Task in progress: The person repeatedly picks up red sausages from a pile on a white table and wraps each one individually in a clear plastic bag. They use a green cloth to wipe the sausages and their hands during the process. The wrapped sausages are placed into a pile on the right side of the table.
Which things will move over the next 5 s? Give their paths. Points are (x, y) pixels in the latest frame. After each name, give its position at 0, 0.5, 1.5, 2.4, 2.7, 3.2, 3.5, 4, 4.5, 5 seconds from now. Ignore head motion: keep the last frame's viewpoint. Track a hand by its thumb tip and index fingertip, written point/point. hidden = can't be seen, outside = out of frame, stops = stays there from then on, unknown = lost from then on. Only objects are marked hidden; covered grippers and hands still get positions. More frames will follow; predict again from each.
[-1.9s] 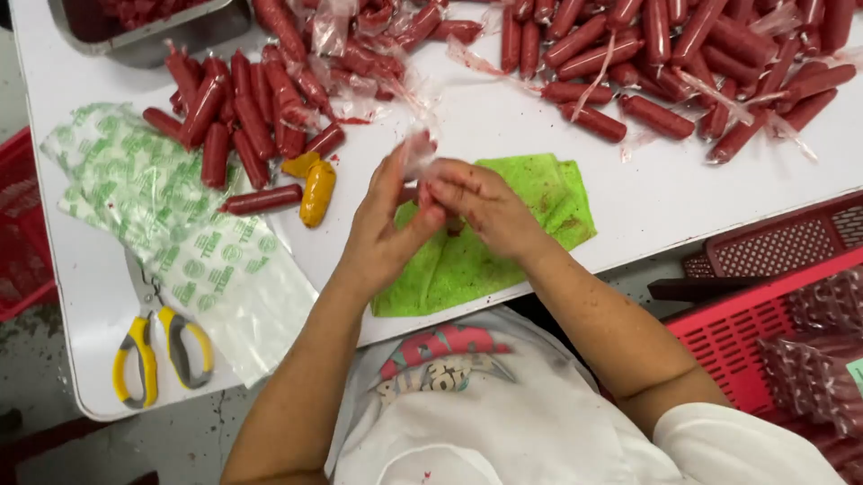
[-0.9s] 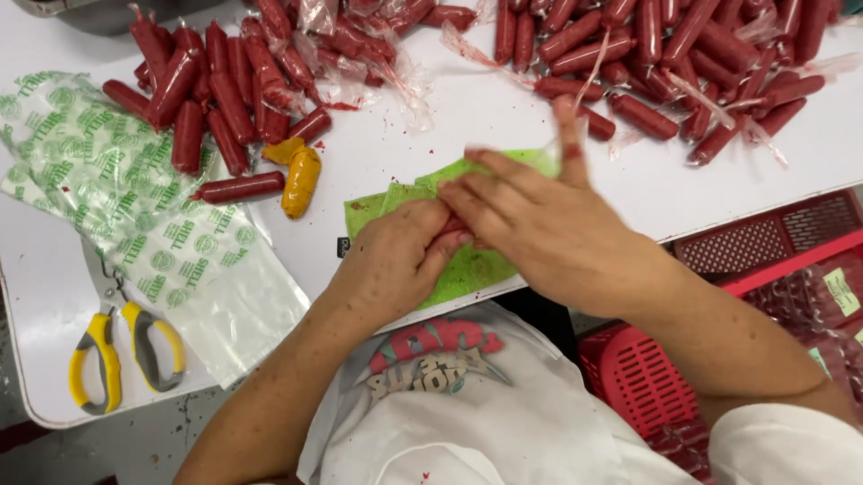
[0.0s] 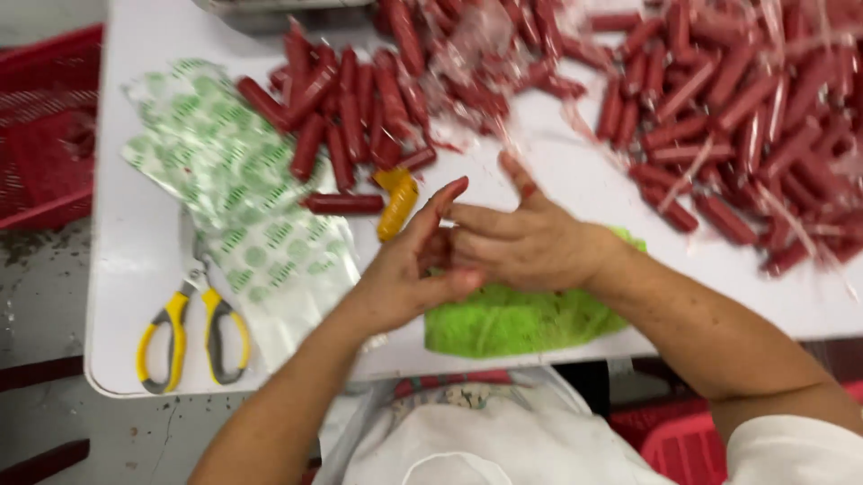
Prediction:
red sausage in clear casing: (438, 252) (380, 253) (521, 279) (544, 280) (527, 290) (515, 273) (534, 258) (545, 259) (668, 155) hidden
red sausage in clear casing: (560, 86) (560, 86) (560, 86) (560, 86) (560, 86) (560, 86) (560, 86) (560, 86) (560, 86) (546, 139)
left hand: (478, 281)/(465, 185) (389, 256)/(397, 241) (497, 357)/(507, 352) (569, 324)/(555, 262) (545, 300)/(516, 288) (511, 277)/(490, 243) (541, 259)/(549, 249) (556, 257)/(561, 252) (566, 102)/(597, 57) (607, 146)/(606, 135)
right hand: (471, 253)/(466, 247) outside (528, 322)/(509, 325) (546, 290)/(535, 295) (539, 302)/(527, 298) (516, 281)/(523, 249) (528, 265)/(526, 239) (551, 275)/(524, 244) (689, 132)/(684, 126) (642, 143)/(610, 120)

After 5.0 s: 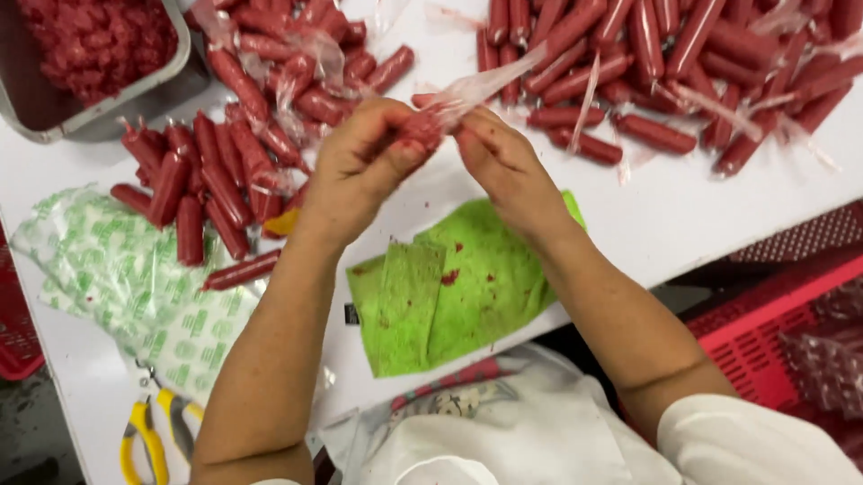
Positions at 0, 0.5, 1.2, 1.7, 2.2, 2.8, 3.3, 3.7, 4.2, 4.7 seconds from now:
red sausage in clear casing: (415, 132) (431, 252) (447, 301) (440, 398) (391, 254) (444, 293) (469, 271) (527, 176) hidden hidden
red sausage in clear casing: hidden hidden hidden hidden hidden hidden hidden hidden (324, 64) (425, 326)
left hand: (425, 147)/(425, 133) (403, 281)/(440, 268) (428, 374)/(443, 388) (431, 339)/(439, 357) (407, 311)/(421, 310) (459, 311)/(434, 316) (466, 260)/(482, 265) (259, 75)/(282, 68) outside/(337, 17) (414, 320)/(429, 318)
right hand: (453, 134)/(421, 117) (416, 272)/(401, 281) (431, 379)/(428, 368) (448, 389)/(460, 386) (420, 302)/(413, 296) (442, 311)/(438, 298) (444, 272)/(453, 258) (503, 107)/(502, 125) (390, 55)/(371, 36) (460, 324)/(450, 325)

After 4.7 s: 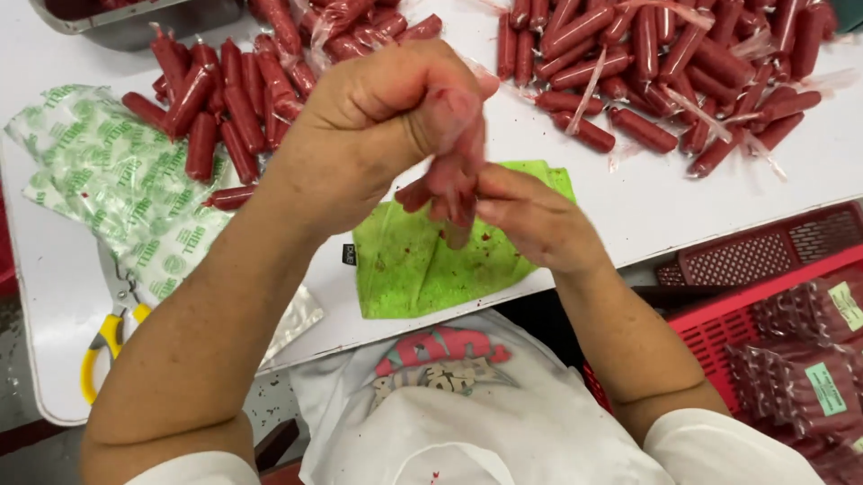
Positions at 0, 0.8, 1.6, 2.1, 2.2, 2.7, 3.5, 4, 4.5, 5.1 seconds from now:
yellow wrapped sausage: (306, 188) (306, 188) (306, 188) (306, 188) (306, 188) (373, 223) (419, 240) (457, 234) (436, 277) (311, 187)
red sausage in clear casing: (457, 189) (432, 251) (399, 240) (438, 225) (435, 227) (447, 209) (455, 206) (459, 192) (459, 206) (448, 226)
left hand: (477, 122)/(480, 141) (418, 311)/(432, 326) (438, 231)/(451, 236) (438, 219)/(442, 229) (436, 215)/(433, 230) (354, 201)/(345, 173) (439, 236)/(415, 210) (464, 224)/(464, 208) (455, 267)/(411, 181) (468, 230)/(437, 223)
right hand: (478, 212)/(464, 225) (416, 311)/(422, 308) (447, 212)/(445, 214) (456, 211)/(449, 224) (460, 213)/(445, 230) (463, 184)/(448, 179) (463, 183)/(454, 182) (464, 178)/(453, 178) (466, 193)/(458, 186) (461, 243)/(442, 224)

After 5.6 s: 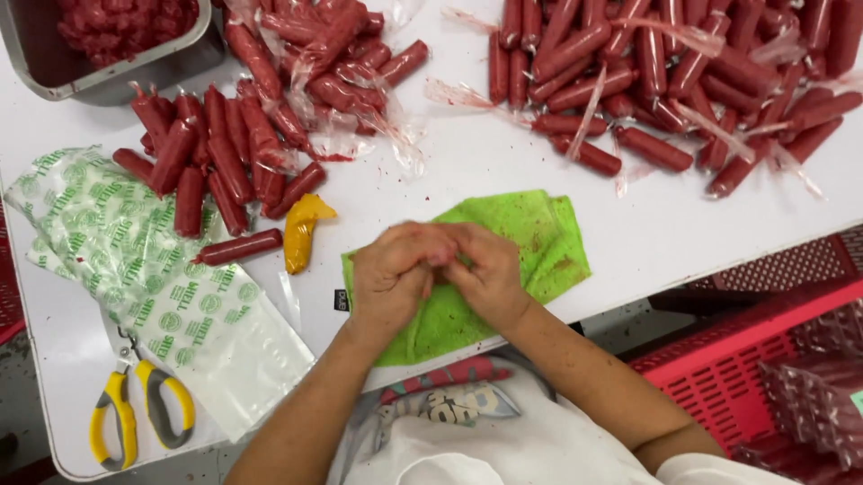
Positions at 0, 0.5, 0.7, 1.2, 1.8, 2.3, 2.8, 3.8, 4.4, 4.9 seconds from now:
red sausage in clear casing: (441, 263) outside hidden hidden hidden hidden hidden hidden hidden hidden
red sausage in clear casing: hidden hidden (375, 95) (450, 321) (453, 420) (407, 269) (433, 289) (471, 268) hidden hidden
red sausage in clear casing: hidden hidden hidden hidden hidden hidden hidden hidden (375, 52) (406, 270)
left hand: (443, 253)/(451, 257) (302, 76)/(296, 59) (368, 101)/(358, 71) (338, 341)/(338, 332) (425, 419)/(429, 403) (443, 278)/(456, 292) (453, 327)/(429, 280) (388, 183)/(408, 181) (389, 70)/(378, 54) (405, 272)/(406, 230)
right hand: (431, 259)/(439, 234) outside (405, 95)/(391, 81) (440, 319)/(450, 328) (455, 447)/(444, 446) (442, 261)/(442, 260) (447, 291)/(441, 308) (445, 241)/(443, 256) (446, 264)/(425, 237) (387, 295)/(396, 306)

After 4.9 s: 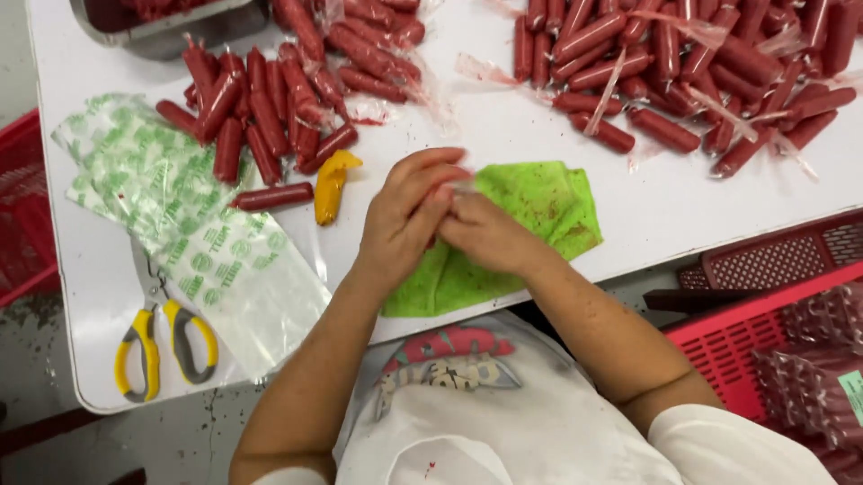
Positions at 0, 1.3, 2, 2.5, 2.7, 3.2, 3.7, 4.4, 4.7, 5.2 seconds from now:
red sausage in clear casing: (445, 202) (441, 324) (450, 232) (467, 219) (469, 216) (481, 239) hidden hidden hidden hidden
red sausage in clear casing: (371, 85) (371, 85) (371, 85) (371, 85) (371, 85) (371, 85) (408, 112) (488, 171) (485, 151) (497, 187)
left hand: (449, 196)/(450, 161) (439, 297)/(452, 292) (447, 226)/(439, 233) (495, 259)/(463, 223) (470, 217)/(442, 182) (444, 168)/(450, 176) (412, 91)/(426, 77) (485, 87)/(491, 122) (495, 170)/(475, 82) (502, 198)/(512, 178)
right hand: (424, 229)/(429, 242) (473, 302)/(470, 305) (466, 233)/(464, 243) (467, 219)/(464, 207) (457, 214)/(478, 182) (459, 206)/(453, 226) unknown

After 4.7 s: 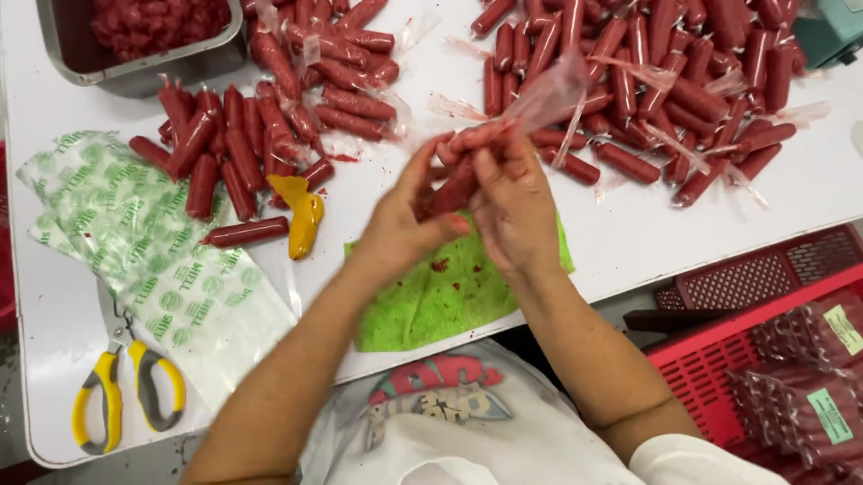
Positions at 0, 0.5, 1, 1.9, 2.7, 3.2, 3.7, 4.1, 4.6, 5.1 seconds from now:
red sausage in clear casing: (456, 186) (467, 221) (456, 260) (454, 374) (416, 220) (452, 248) (470, 247) (472, 265) (460, 249) (520, 216)
left hand: (464, 205)/(444, 121) (471, 234)/(481, 215) (482, 194)/(488, 209) (428, 368)/(420, 373) (406, 264)/(416, 274) (472, 283)/(452, 233) (480, 269)/(468, 241) (476, 250)/(455, 249) (467, 241)/(479, 231) (350, 135)/(371, 135)
right hand: (483, 150)/(481, 135) (606, 213)/(587, 187) (491, 233)/(486, 245) (474, 373)/(468, 387) (443, 266)/(439, 271) (475, 253)/(449, 250) (474, 238)/(476, 217) (456, 257)/(462, 239) (455, 250)/(451, 245) (501, 187)/(498, 192)

